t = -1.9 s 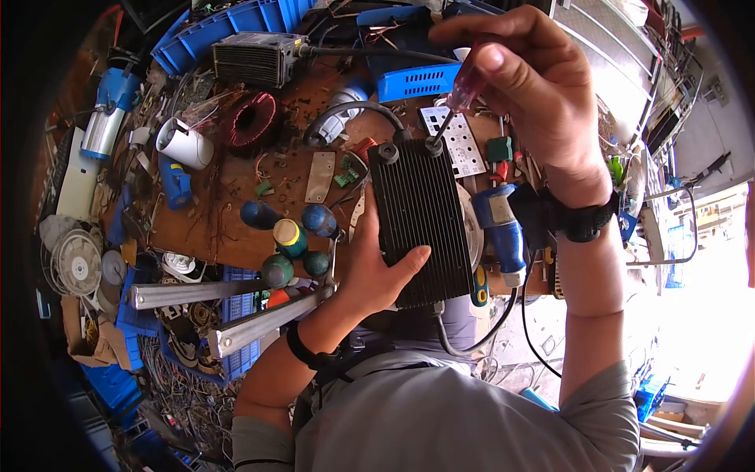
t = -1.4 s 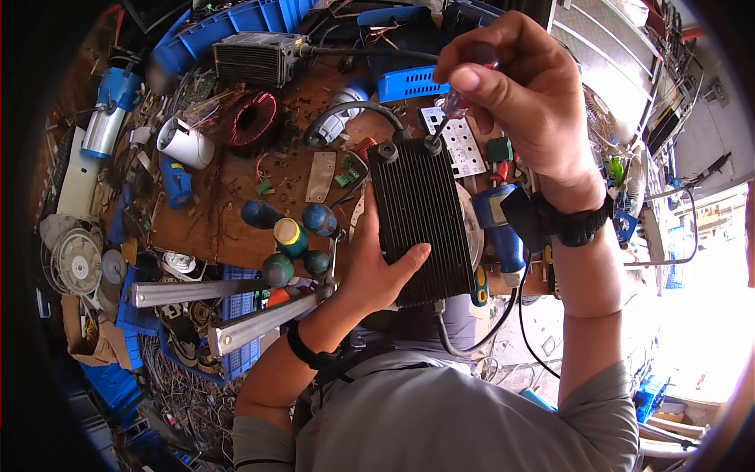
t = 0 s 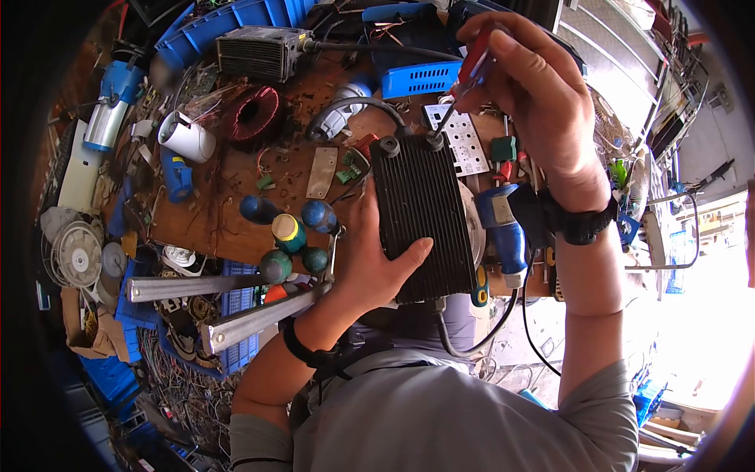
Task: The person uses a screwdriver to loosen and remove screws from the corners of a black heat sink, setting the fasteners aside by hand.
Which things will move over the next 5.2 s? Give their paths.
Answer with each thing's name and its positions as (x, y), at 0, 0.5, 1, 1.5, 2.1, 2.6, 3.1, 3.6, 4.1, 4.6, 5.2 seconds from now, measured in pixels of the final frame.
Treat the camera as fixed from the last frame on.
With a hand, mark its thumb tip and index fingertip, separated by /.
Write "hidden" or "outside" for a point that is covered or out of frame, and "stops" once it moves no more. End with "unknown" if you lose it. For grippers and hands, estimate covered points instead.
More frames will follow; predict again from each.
red-handled screwdriver: (465, 80) (474, 86) (478, 82) (481, 87) (481, 88) (476, 88) stops
right hand: (500, 39)/(460, 25) (496, 46)/(468, 22) (499, 39)/(476, 20) (498, 42)/(503, 27) (516, 35)/(499, 27) (467, 43)/(492, 29) (515, 25)/(489, 13) (501, 29)/(460, 21) (502, 69)/(499, 34) (497, 35)/(493, 22) (495, 10)/(473, 23)

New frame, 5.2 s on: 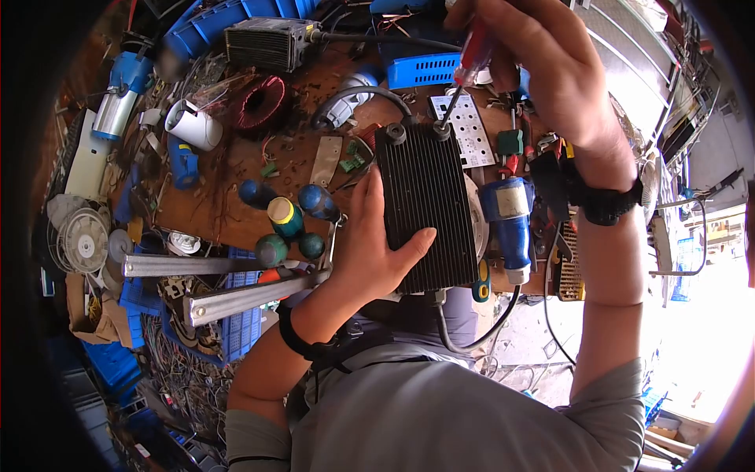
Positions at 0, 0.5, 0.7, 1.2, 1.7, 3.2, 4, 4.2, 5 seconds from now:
red-handled screwdriver: (468, 66) (482, 67) (478, 68) (479, 65) (479, 59) (481, 64) (483, 65) (478, 62) (493, 66)
right hand: outside/(468, 6) (474, 4)/(480, 21) (484, 40)/(470, 27) (486, 11)/(483, 3) (468, 8)/outside (476, 4)/(485, 1) (496, 22)/(487, 0) (488, 35)/(472, 15) (501, 23)/(506, 21)

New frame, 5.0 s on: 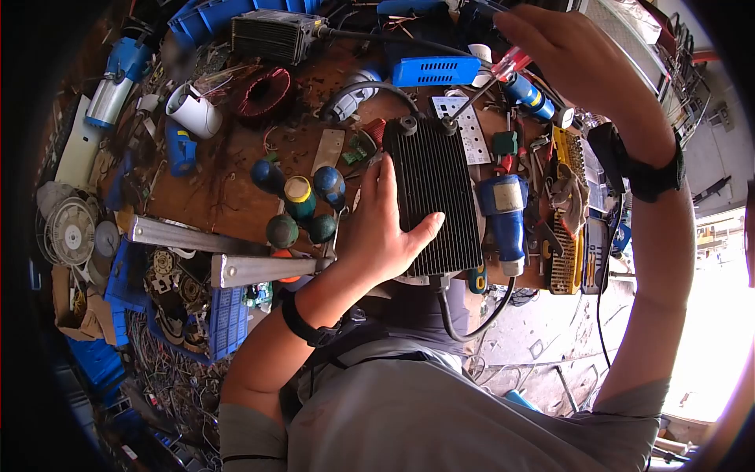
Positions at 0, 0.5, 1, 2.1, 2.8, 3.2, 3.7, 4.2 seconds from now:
red-handled screwdriver: (504, 68) (493, 63) (496, 68) (493, 63) (495, 64) (491, 61) stops
right hand: (515, 32)/(517, 30) (516, 36)/(504, 28) (507, 26)/(496, 8) (508, 36)/(501, 12) (497, 18)/(512, 20) (499, 16)/outside (501, 20)/(501, 0) (490, 20)/(494, 2)

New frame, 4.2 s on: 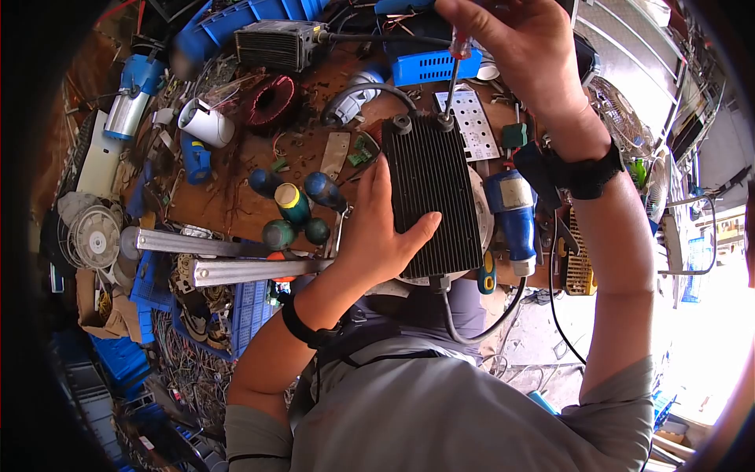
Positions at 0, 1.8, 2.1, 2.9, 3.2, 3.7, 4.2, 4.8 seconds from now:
right hand: (452, 6)/outside (470, 2)/outside (485, 19)/outside (467, 9)/outside (468, 5)/outside (466, 7)/outside (462, 10)/outside (476, 7)/outside

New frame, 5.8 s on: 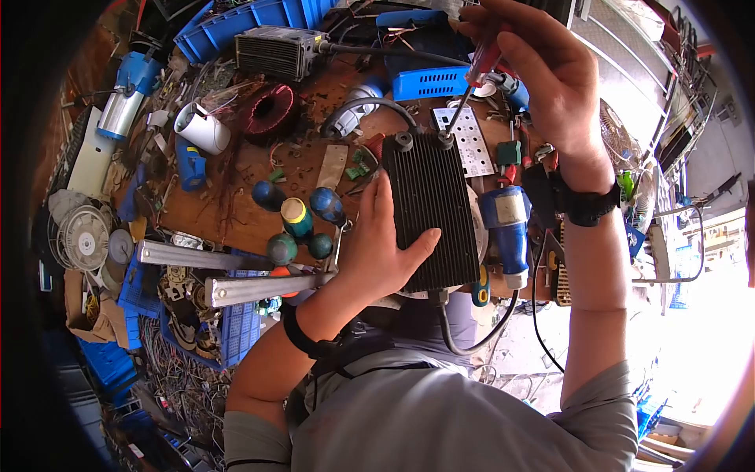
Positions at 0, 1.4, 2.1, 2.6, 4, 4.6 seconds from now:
red-handled screwdriver: (478, 73) (475, 75) (471, 74) (475, 76) (552, 231) (523, 80)
right hand: (496, 32)/(487, 3) (479, 39)/(493, 6) (471, 31)/outside (487, 49)/outside (548, 245)/(555, 231) (554, 76)/(536, 48)

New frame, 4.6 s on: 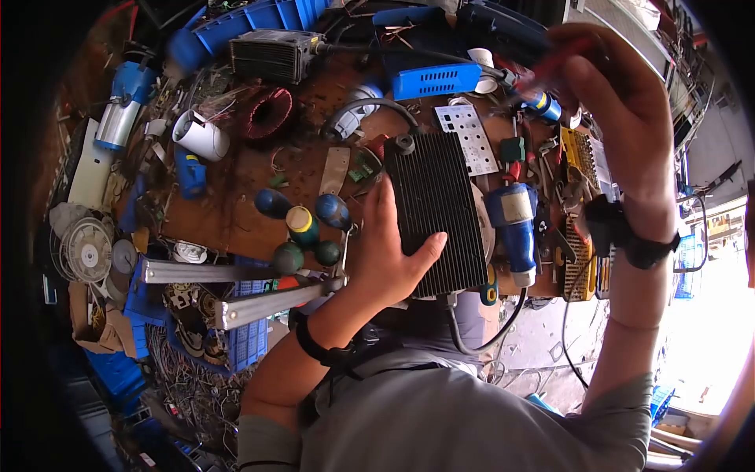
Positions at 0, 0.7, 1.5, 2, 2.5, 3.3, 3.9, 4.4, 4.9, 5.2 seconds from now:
red-handled screwdriver: (531, 80) (431, 83) (413, 80) (410, 78) (411, 85) (394, 81) stops
right hand: (563, 76)/(543, 46) (435, 51)/(444, 56) (408, 52)/(412, 38) (399, 40)/(403, 28) (394, 52)/(407, 27) (399, 43)/(396, 19) (389, 40)/(402, 6) (395, 38)/(400, 12) (384, 51)/(397, 11) (414, 51)/(415, 15)

